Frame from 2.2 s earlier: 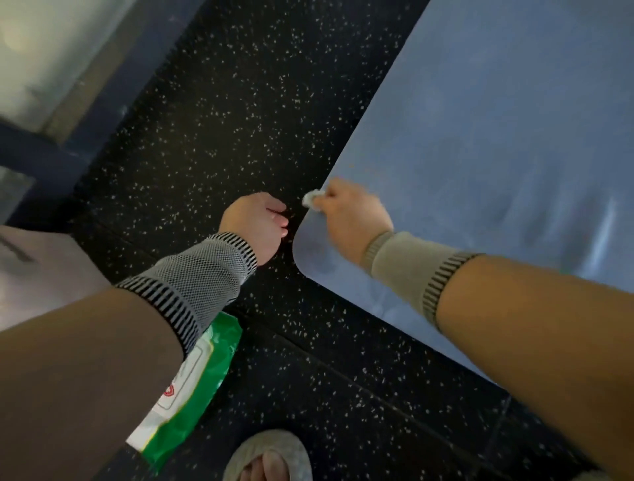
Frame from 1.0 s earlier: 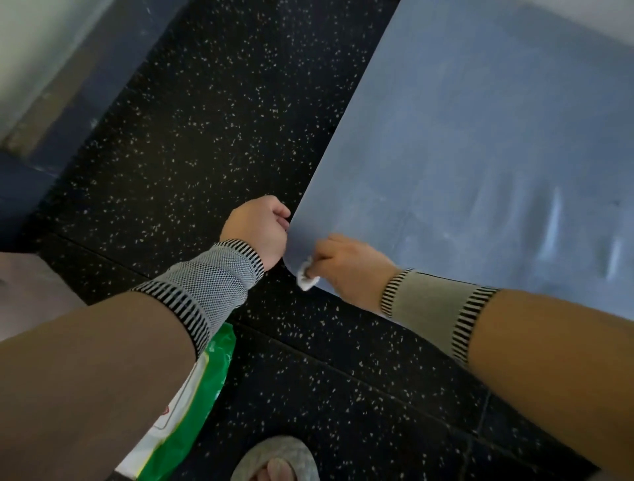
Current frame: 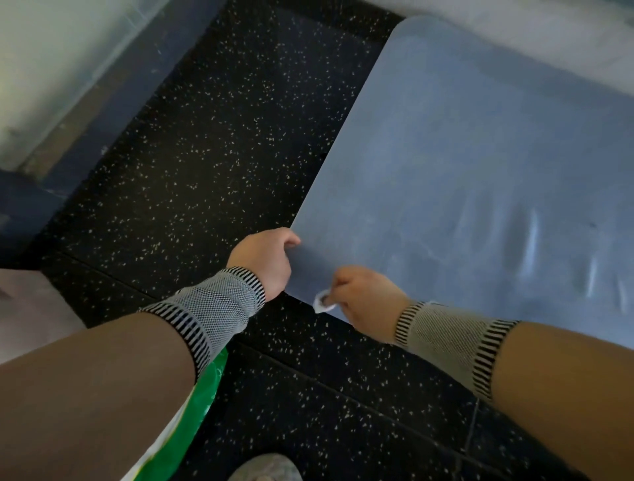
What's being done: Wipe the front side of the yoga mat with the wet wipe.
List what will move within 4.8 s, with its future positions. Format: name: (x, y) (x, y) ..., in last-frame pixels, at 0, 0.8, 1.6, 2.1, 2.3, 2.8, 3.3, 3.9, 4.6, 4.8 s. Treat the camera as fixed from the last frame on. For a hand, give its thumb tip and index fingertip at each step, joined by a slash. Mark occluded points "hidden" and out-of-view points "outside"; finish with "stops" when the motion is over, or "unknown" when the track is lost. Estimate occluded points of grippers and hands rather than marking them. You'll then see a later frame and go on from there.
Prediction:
crumpled white wet wipe: (323, 301) (332, 269) (342, 224) (377, 213) (344, 304) (355, 289) (362, 273) (410, 226) (403, 306) (441, 244)
left hand: (280, 250)/(296, 230) (301, 265)/(321, 239) (306, 270)/(324, 244) (315, 267)/(335, 239) (322, 263)/(337, 236) (340, 276)/(346, 243) (331, 271)/(349, 238) (367, 283)/(381, 256) (381, 293)/(395, 265) (388, 307)/(406, 278)
right hand: (339, 299)/(316, 293) (351, 273)/(336, 265) (361, 225)/(352, 216) (394, 219)/(383, 213) (364, 307)/(348, 300) (378, 282)/(362, 278) (389, 266)/(367, 260) (433, 234)/(419, 226) (436, 307)/(416, 297) (465, 255)/(451, 246)

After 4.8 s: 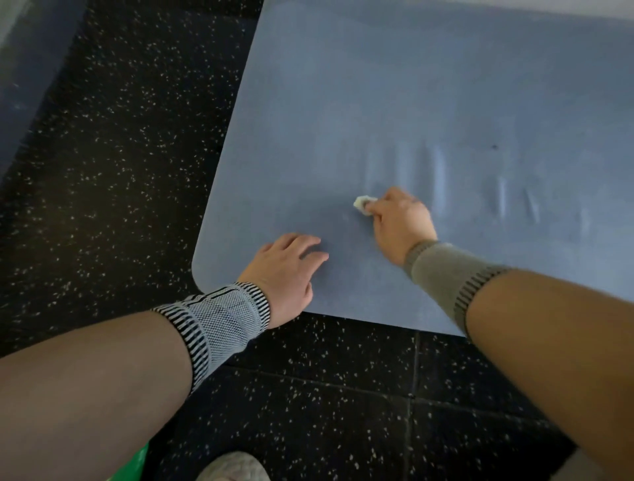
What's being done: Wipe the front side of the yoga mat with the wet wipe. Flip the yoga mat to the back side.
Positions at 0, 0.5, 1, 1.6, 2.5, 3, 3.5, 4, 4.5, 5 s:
crumpled white wet wipe: (364, 204) (374, 278) (343, 287) (322, 227) (379, 425) stops
left hand: (312, 280)/(325, 247) (305, 278)/(326, 255) (258, 277)/(285, 248) (235, 274)/(256, 237) outside/(351, 393) unknown
right hand: (377, 210)/(366, 204) (383, 288)/(375, 279) (339, 296)/(339, 297) (327, 234)/(317, 229) outside/(426, 440) unknown

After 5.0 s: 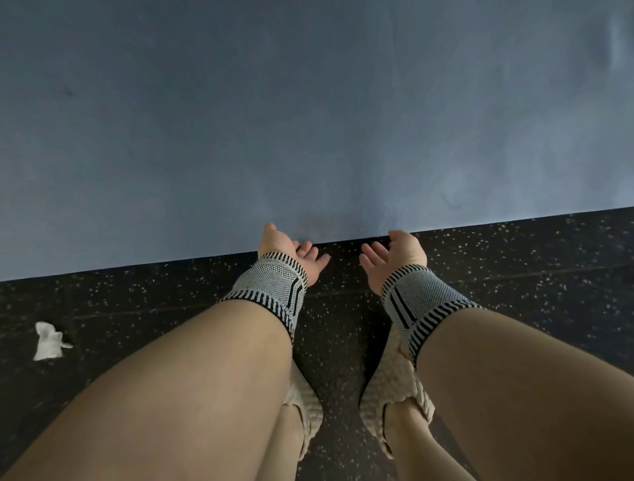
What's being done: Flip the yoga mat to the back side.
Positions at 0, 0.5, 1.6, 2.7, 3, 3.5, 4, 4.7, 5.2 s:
blue and gray yoga mat: (322, 119) (317, 95) hidden hidden hidden hidden hidden hidden hidden
left hand: (278, 221)/(304, 243) (266, 229)/(280, 239) unknown
right hand: (384, 238)/(380, 243) (397, 204)/(389, 217) unknown

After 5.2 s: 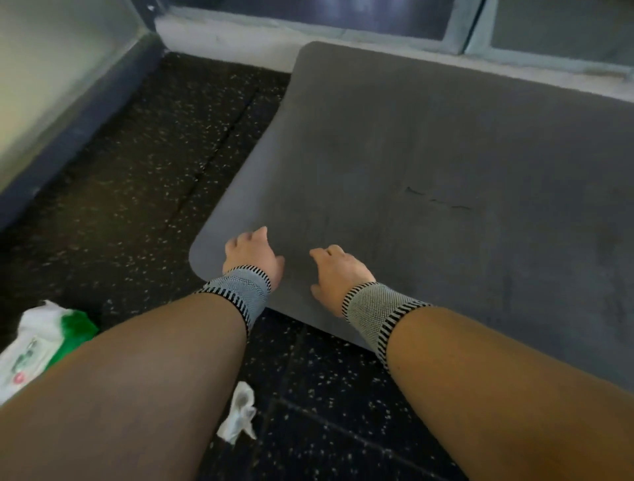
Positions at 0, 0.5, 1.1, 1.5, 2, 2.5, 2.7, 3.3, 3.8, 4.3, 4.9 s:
blue and gray yoga mat: (441, 198) (376, 194) (317, 198) (207, 207) stops
left hand: (279, 253)/(257, 223) (207, 252)/(187, 254) (166, 254)/(154, 261) (169, 271)/(107, 270) (341, 249)/(351, 200) outside outside outside outside outside (484, 230)/(484, 170)
right hand: (314, 280)/(312, 247) (249, 289)/(262, 256) (208, 294)/(191, 255) (235, 300)/(242, 266) (349, 263)/(350, 231) outside outside outside outside outside (529, 208)/(504, 160)

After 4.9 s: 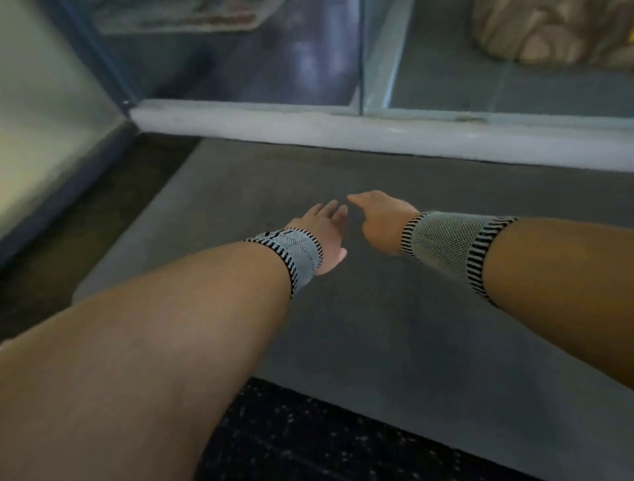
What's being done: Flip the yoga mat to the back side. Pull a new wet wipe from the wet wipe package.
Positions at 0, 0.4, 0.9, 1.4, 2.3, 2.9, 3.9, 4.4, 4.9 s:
green and white wet wipe package: outside outside outside (8, 392) (44, 402) (38, 400) (17, 406) (27, 393) outside
fresh white wet wipe sheet: hidden hidden hidden hidden hidden hidden (37, 379) (1, 334) (50, 350)
left hand: (344, 245)/(342, 200) (137, 294)/(122, 253) (21, 405)/outside (21, 409)/(26, 396) (2, 376)/(4, 400) (1, 374)/(15, 393) (3, 375)/(27, 392) (14, 379)/(30, 378) (51, 416)/(42, 372)
right hand: (367, 224)/(350, 191) (139, 285)/(133, 254) (37, 375)/(27, 353) (37, 366)/(32, 353) (32, 378)/(43, 375) (47, 386)/(46, 388) (32, 394)/(41, 377) outside (22, 305)/(11, 315)

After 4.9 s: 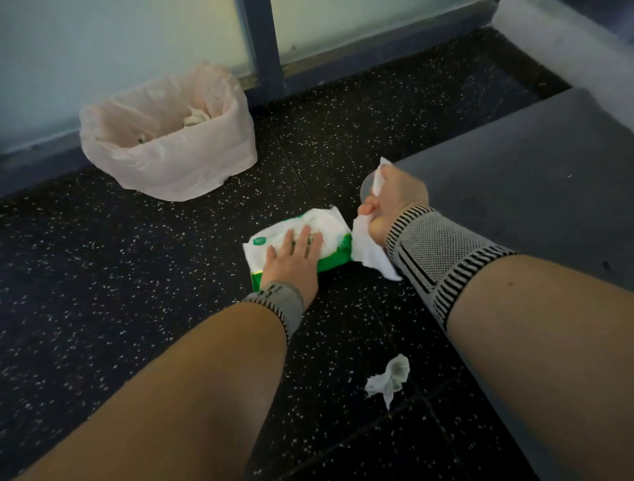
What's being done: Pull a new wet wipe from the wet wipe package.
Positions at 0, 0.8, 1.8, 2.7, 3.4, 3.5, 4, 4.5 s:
green and white wet wipe package: (297, 246) (273, 232) hidden hidden hidden hidden hidden hidden
fresh white wet wipe sheet: (371, 238) (426, 243) hidden hidden hidden hidden hidden hidden
left hand: (302, 270)/(316, 228) (420, 258)/(418, 261) unknown
right hand: (381, 178)/(372, 182) (440, 193)/(422, 200) unknown

